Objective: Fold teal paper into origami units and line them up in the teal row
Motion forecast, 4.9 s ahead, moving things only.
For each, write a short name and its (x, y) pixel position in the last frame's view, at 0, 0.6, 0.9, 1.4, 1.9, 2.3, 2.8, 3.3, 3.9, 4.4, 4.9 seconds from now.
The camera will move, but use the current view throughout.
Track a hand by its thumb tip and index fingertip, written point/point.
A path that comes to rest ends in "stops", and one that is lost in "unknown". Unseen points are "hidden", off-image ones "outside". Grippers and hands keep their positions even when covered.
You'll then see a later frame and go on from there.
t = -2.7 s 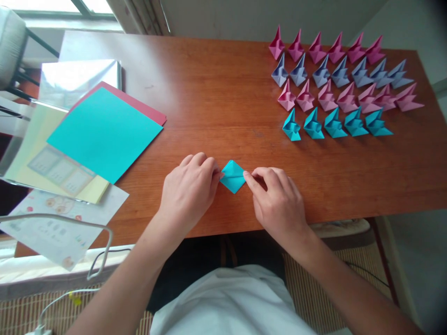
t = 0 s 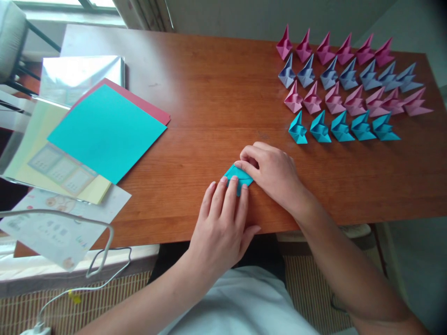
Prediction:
small folded teal paper: (238, 178) (236, 180) (238, 177) (238, 177) (238, 177) (239, 178) (238, 179) (238, 177) (241, 173) (236, 175) (237, 191)
left hand: (258, 225)/(246, 188) (265, 233)/(259, 187) (262, 226)/(252, 185) (247, 220)/(238, 186) (258, 231)/(250, 191) (253, 229)/(243, 188) (246, 225)/(238, 189) (250, 228)/(246, 189) (235, 204)/(238, 180) (240, 188)/(237, 166) (236, 184)/(240, 177)
right hand: (239, 161)/(244, 165) (237, 161)/(244, 165) (248, 164)/(245, 168) (261, 193)/(248, 177) (265, 192)/(252, 178) (259, 187)/(248, 173) (254, 182)/(249, 166) (247, 177)/(247, 179) (255, 180)/(251, 182) (238, 201)/(229, 181) (251, 183)/(243, 184)

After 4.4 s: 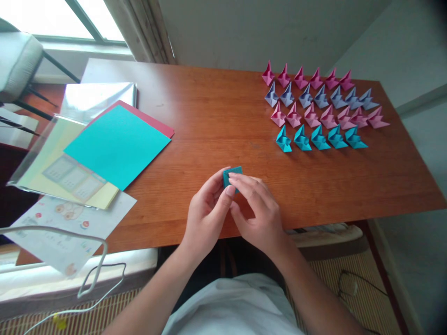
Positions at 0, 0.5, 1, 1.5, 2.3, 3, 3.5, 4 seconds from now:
small folded teal paper: (233, 178) (233, 192) (230, 192) (231, 186) (232, 187) (230, 180) stops
left hand: (236, 187)/(233, 171) (232, 185)/(236, 180) (224, 184)/(228, 177) (221, 189)/(228, 186) (229, 201)/(228, 192) (226, 191)/(230, 190) (226, 183)/(228, 187) (224, 180)/(223, 186)
right hand: (235, 201)/(226, 182) (245, 185)/(239, 186) (239, 186)/(236, 185) (239, 183)/(236, 180) (245, 192)/(238, 190) (241, 186)/(236, 189) (239, 183)/(235, 187) (237, 181)/(239, 185)

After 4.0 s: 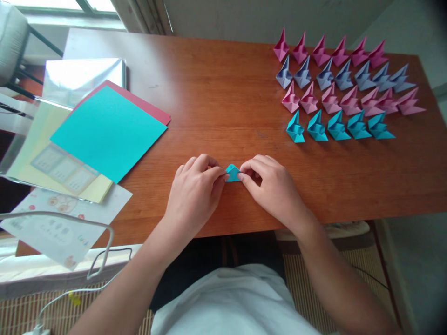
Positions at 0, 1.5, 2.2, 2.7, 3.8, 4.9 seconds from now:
small folded teal paper: (233, 174) (231, 174) (230, 174) (232, 182) stops
left hand: (226, 174)/(225, 180) (225, 175)/(222, 179) (224, 179)/(214, 186) (223, 184)/(217, 189) (221, 183)/(215, 188) (253, 226)/(237, 189)
right hand: (240, 174)/(242, 179) (239, 173)/(244, 176) (239, 173)/(244, 176) (242, 183)/(248, 188) stops

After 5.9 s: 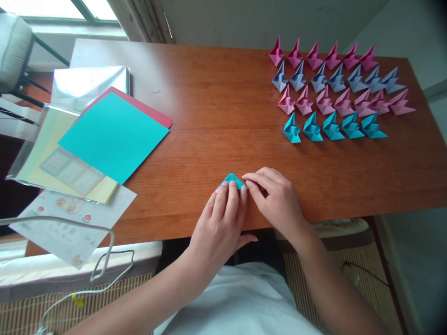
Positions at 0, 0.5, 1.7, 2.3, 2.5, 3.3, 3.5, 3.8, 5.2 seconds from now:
small folded teal paper: (232, 181) (228, 182) (232, 183) (231, 183) (232, 183) (234, 172) (235, 170) (235, 169) (228, 176)
left hand: (257, 234)/(245, 189) (255, 228)/(240, 190) (249, 230)/(235, 191) (228, 222)/(221, 186) (228, 218)/(222, 187) (230, 183)/(232, 185) (227, 179)/(229, 172) (231, 180)/(237, 169) (235, 177)/(236, 171)
right hand: (250, 182)/(242, 180) (244, 189)/(231, 177) (254, 205)/(237, 190) (263, 204)/(240, 190) (260, 200)/(243, 188) (251, 178)/(244, 165) (241, 176)/(236, 162) (240, 175)/(232, 165) (240, 177)/(233, 169)

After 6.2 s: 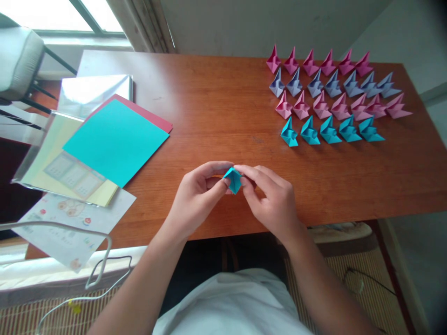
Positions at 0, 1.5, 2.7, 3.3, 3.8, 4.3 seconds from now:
small folded teal paper: (233, 180) (237, 175) (236, 183) (235, 181) (233, 179) (240, 189)
left hand: (236, 181)/(235, 168) (246, 183)/(242, 190) (245, 179)/(237, 194) (250, 182)/(239, 192) (243, 177)/(238, 190) (250, 183)/(241, 199)
right hand: (245, 180)/(231, 170) (244, 176)/(241, 176) (238, 174)/(237, 185) (237, 175)/(236, 181) (239, 178)/(239, 181) (241, 174)/(242, 182)

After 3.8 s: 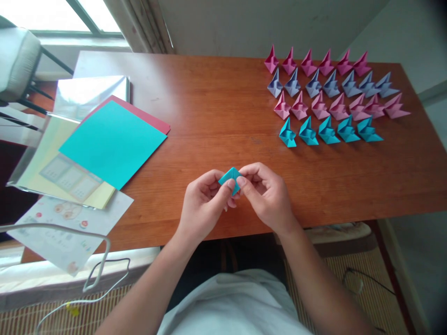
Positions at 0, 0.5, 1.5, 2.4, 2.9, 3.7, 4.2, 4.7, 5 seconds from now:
small folded teal paper: (231, 181) (239, 190) (230, 179) (233, 180) (233, 183) stops
left hand: (241, 179)/(236, 192) (248, 184)/(239, 201) (226, 176)/(229, 177) (221, 192)/(234, 180) (220, 196)/(236, 187) (228, 189)/(232, 188) (230, 181)/(229, 186) (231, 178)/(227, 183) (228, 183)/(229, 187)
right hand: (237, 180)/(238, 182) (240, 176)/(240, 184) (232, 181)/(231, 175) (237, 191)/(232, 181) (237, 195)/(232, 195) (242, 190)/(237, 189) (239, 181)/(239, 186) (240, 180)/(241, 186) (240, 185)/(241, 189)

